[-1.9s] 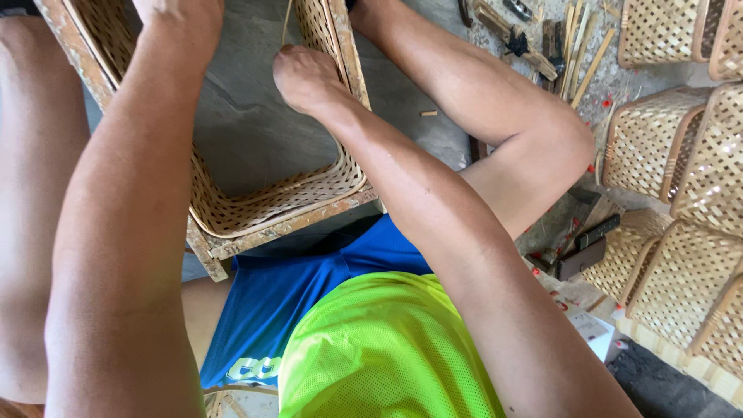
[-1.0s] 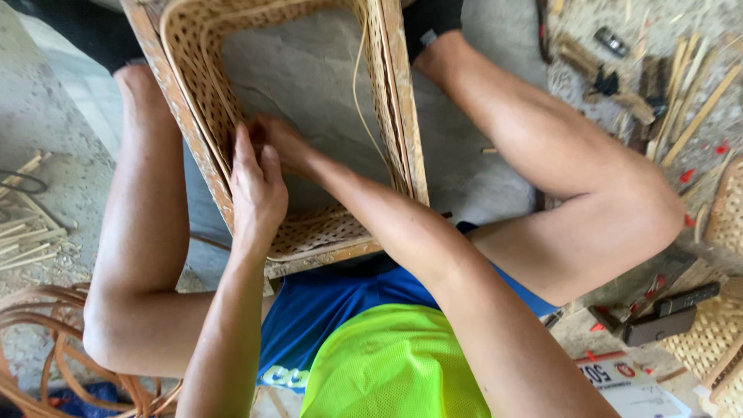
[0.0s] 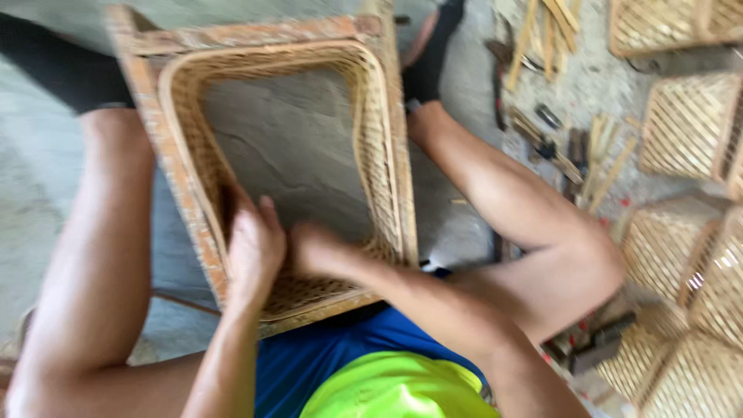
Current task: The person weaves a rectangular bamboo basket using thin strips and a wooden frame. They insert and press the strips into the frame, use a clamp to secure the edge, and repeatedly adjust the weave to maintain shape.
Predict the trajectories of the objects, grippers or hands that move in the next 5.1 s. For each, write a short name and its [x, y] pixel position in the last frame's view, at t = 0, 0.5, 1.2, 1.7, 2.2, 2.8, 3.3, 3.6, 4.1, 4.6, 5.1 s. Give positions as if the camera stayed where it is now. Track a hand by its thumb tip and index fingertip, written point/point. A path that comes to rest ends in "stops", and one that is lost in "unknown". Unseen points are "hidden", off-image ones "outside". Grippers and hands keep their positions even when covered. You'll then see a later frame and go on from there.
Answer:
wooden frame with woven bamboo basket: [284, 168] [290, 176] [291, 176] [299, 177] [302, 182] [283, 183] [272, 181] [271, 182] [308, 180] [313, 182] [329, 195]
thin tan bamboo hoop: [284, 168] [290, 173] [294, 171] [300, 165] [301, 172] [287, 172] [283, 169] [282, 172] [310, 184] [314, 192] [330, 202]
left hand: [268, 197]/[229, 174] [263, 209]/[231, 181] [274, 256]/[261, 231] [239, 262]/[185, 233] [242, 263]/[189, 235] [227, 261]/[192, 236] [206, 211]/[176, 196] [202, 211]/[167, 190] [241, 210]/[192, 185] [245, 197]/[191, 177] [265, 76]/[272, 56]
right hand: [282, 249]/[272, 239] [201, 146]/[195, 119] [356, 142]/[344, 117] [397, 232]/[419, 187] [392, 287]/[380, 253] [375, 293]/[368, 264] [365, 295]/[360, 269] [360, 288]/[359, 266] [387, 250]/[384, 206] [395, 153]/[425, 107] [317, 77]/[315, 75]

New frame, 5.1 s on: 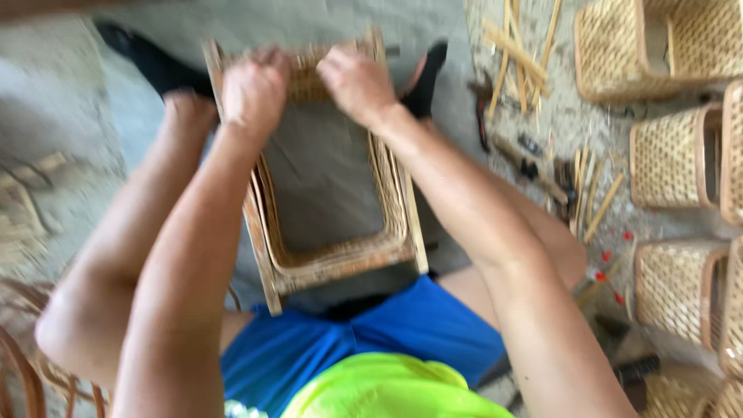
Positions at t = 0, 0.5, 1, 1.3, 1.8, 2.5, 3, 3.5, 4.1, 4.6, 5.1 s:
wooden frame with woven bamboo basket: [323, 168] [316, 156] [319, 157] [318, 159] [322, 172] [313, 172] [313, 169] [315, 180] [321, 185] [319, 207] [325, 211]
thin tan bamboo hoop: [323, 174] [315, 165] [318, 167] [317, 172] [321, 172] [316, 173] [313, 161] [317, 173] [321, 178] [319, 197] [324, 204]
left hand: [283, 69]/[290, 56] [285, 58]/[287, 52] [281, 61]/[283, 52] [280, 57]/[277, 49] [294, 66]/[282, 47] [251, 156]/[205, 127] [270, 235]/[233, 204] [270, 237]/[232, 215] [271, 236]/[241, 214] [302, 316]/[300, 275] [305, 317]/[310, 288]
right hand: [318, 68]/[317, 68] [300, 60]/[305, 61] [297, 58]/[301, 53] [301, 50]/[299, 43] [307, 37]/[298, 28] [393, 179]/[407, 143] [399, 203]/[414, 160] [408, 207]/[423, 173] [348, 291]/[330, 264] [334, 301]/[325, 281] [339, 302]/[326, 283]

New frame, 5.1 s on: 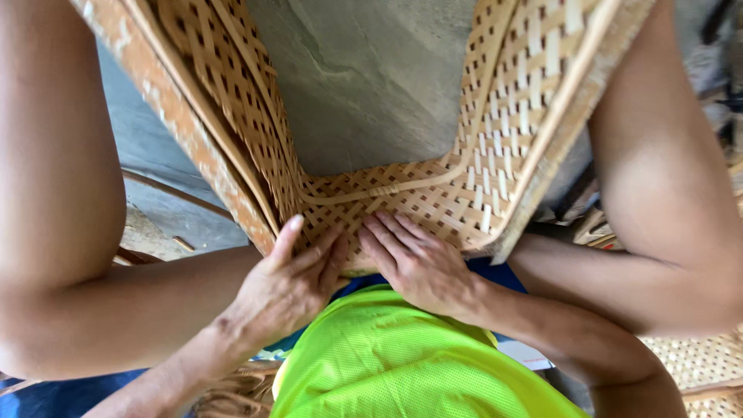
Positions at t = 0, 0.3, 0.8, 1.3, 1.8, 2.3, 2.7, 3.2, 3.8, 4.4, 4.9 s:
wooden frame with woven bamboo basket: [366, 93] [364, 87] [374, 106] outside outside outside outside [416, 167] [416, 167] [354, 67] [383, 72]
thin tan bamboo hoop: [366, 75] [366, 59] [371, 77] outside outside outside outside [400, 39] [434, 220] [377, 94] [394, 81]
pale bamboo rim hoop: hidden hidden hidden hidden [212, 297] [212, 297] [166, 362] hidden outside outside [360, 11]
left hand: [338, 285]/[343, 241] [381, 290]/[363, 226] [381, 285]/[378, 242] [377, 209]/[379, 183] [99, 279]/[84, 257] [266, 271]/[264, 275] [219, 347]/[220, 345] [2, 360]/outside [390, 247]/[397, 250] [357, 210]/[382, 197] [380, 233]/[404, 216]
right hand: [380, 257]/[363, 227] [410, 275]/[405, 220] [413, 278]/[401, 239] [439, 197]/[412, 168] [433, 114]/[422, 77] [463, 72]/[436, 19] [424, 110]/[397, 56] [628, 211]/[573, 100] [640, 118]/[634, 59] outside outside

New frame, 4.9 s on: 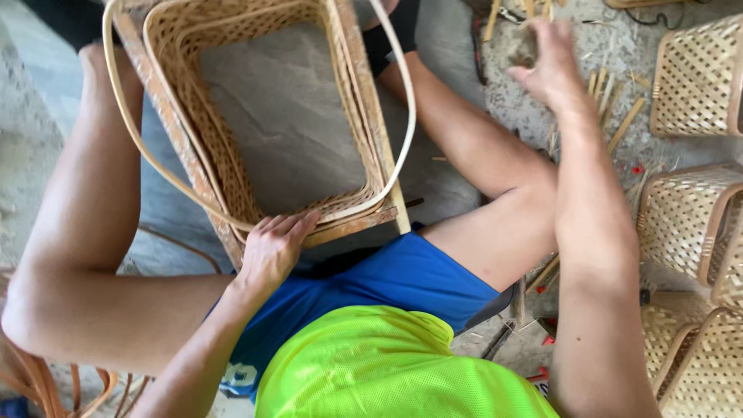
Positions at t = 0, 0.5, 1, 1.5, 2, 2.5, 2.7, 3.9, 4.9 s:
wooden frame with woven bamboo basket: [273, 116] [288, 123] [282, 119] [261, 116] [261, 116] [261, 116] [261, 116] [261, 116] [286, 131]
thin tan bamboo hoop: [276, 116] [286, 118] [282, 109] [260, 118] [260, 118] [260, 118] [260, 118] [260, 118] [289, 127]
pale bamboo rim hoop: [261, 99] [273, 111] [259, 106] [259, 97] [264, 122] [254, 121] [255, 140] [238, 96] [288, 120]
wooden clamp with black rubber binding: [528, 49] [483, 155] [506, 147] [434, 196] [441, 224] [441, 231] [433, 233] [454, 239] [427, 258]
left hand: [302, 232]/[314, 210] [313, 216]/[321, 208] [300, 231]/[309, 209] [257, 211]/[252, 184] [261, 238]/[260, 212] [248, 259]/[252, 230] [248, 257]/[249, 228] [261, 272]/[262, 238] [296, 231]/[315, 210]
right hand: [500, 71]/[528, 17] [465, 185]/[522, 107] [522, 93]/[583, 30] [409, 216]/[380, 138] [426, 230]/[393, 159] [426, 239]/[388, 181] [424, 242]/[395, 172] [412, 254]/[375, 198] [437, 297]/[450, 217]

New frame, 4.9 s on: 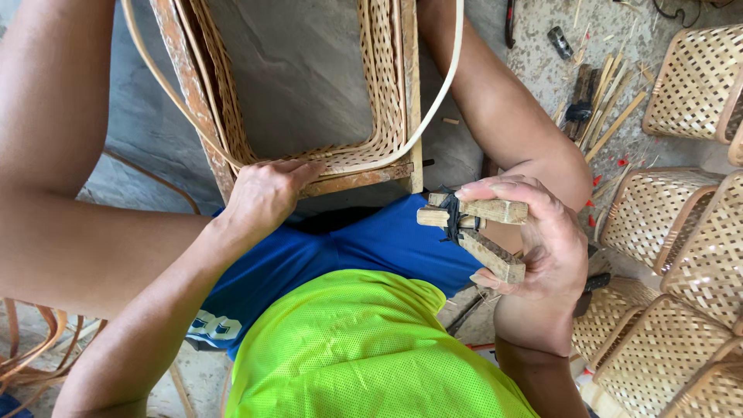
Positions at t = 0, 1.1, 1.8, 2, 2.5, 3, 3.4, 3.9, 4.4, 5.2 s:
wooden frame with woven bamboo basket: [300, 64] [299, 91] [282, 38] [291, 54] [283, 52] [267, 13] [278, 12] [281, 17] [280, 8] [282, 10]
thin tan bamboo hoop: [300, 60] [299, 88] [282, 33] [295, 53] [285, 51] [276, 27] [284, 23] [287, 22] [289, 18] [284, 13]
pale bamboo rim hoop: [296, 52] [317, 80] [255, 47] [251, 67] [236, 75] [235, 22] [262, 27] [272, 27] [278, 20] [275, 19]
wooden clamp with black rubber binding: [467, 226] [351, 210] [357, 194] stops
left hand: [295, 184]/[318, 162] [315, 186]/[317, 178] [381, 180]/[388, 169] [373, 191]/[390, 168] [376, 188]/[396, 175] [340, 121]/[356, 112] outside outside outside [185, 51]/[176, 64]
right hand: [465, 268]/[499, 184] [361, 284]/[369, 238] outside outside outside outside outside outside outside outside

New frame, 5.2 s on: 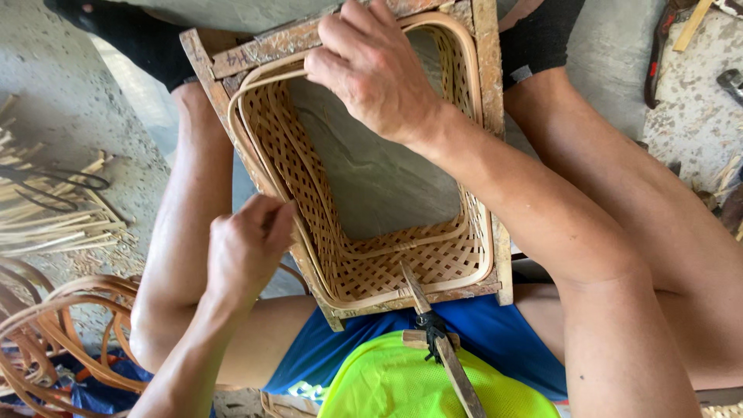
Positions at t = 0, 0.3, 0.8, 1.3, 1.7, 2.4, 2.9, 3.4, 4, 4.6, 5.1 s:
wooden frame with woven bamboo basket: [371, 163] [371, 155] [382, 158] [388, 147] [392, 152] [380, 147] [386, 155] [384, 156] [383, 166] [380, 161] [366, 156]
thin tan bamboo hoop: [374, 149] [370, 143] [373, 140] [383, 133] [387, 139] [371, 142] [377, 144] [375, 147] [373, 159] [375, 158] [367, 160]
pale bamboo rim hoop: [366, 157] [377, 160] [389, 159] [404, 147] [408, 152] [387, 152] [394, 157] [388, 161] [388, 169] [384, 165] [366, 156]
left hand: [290, 206]/[285, 213] [333, 198]/[327, 209] [343, 170]/[330, 181] [360, 159]/[343, 170] [353, 163]/[333, 168] [353, 194]/[315, 160] [355, 185]/[333, 151] [342, 179]/[324, 150] [341, 178]/[308, 143] [337, 162]/[238, 139] [325, 178]/[225, 160]
right hand: [316, 66]/[334, 72] [320, 67]/[344, 67] [348, 104]/[346, 98] [368, 303]/[373, 289] [373, 304]/[380, 286] [366, 203]/[368, 193] [256, 55]/[263, 58] [245, 46]/[252, 52] [240, 48]/[254, 42] [245, 42]/outside [479, 257]/[519, 221]

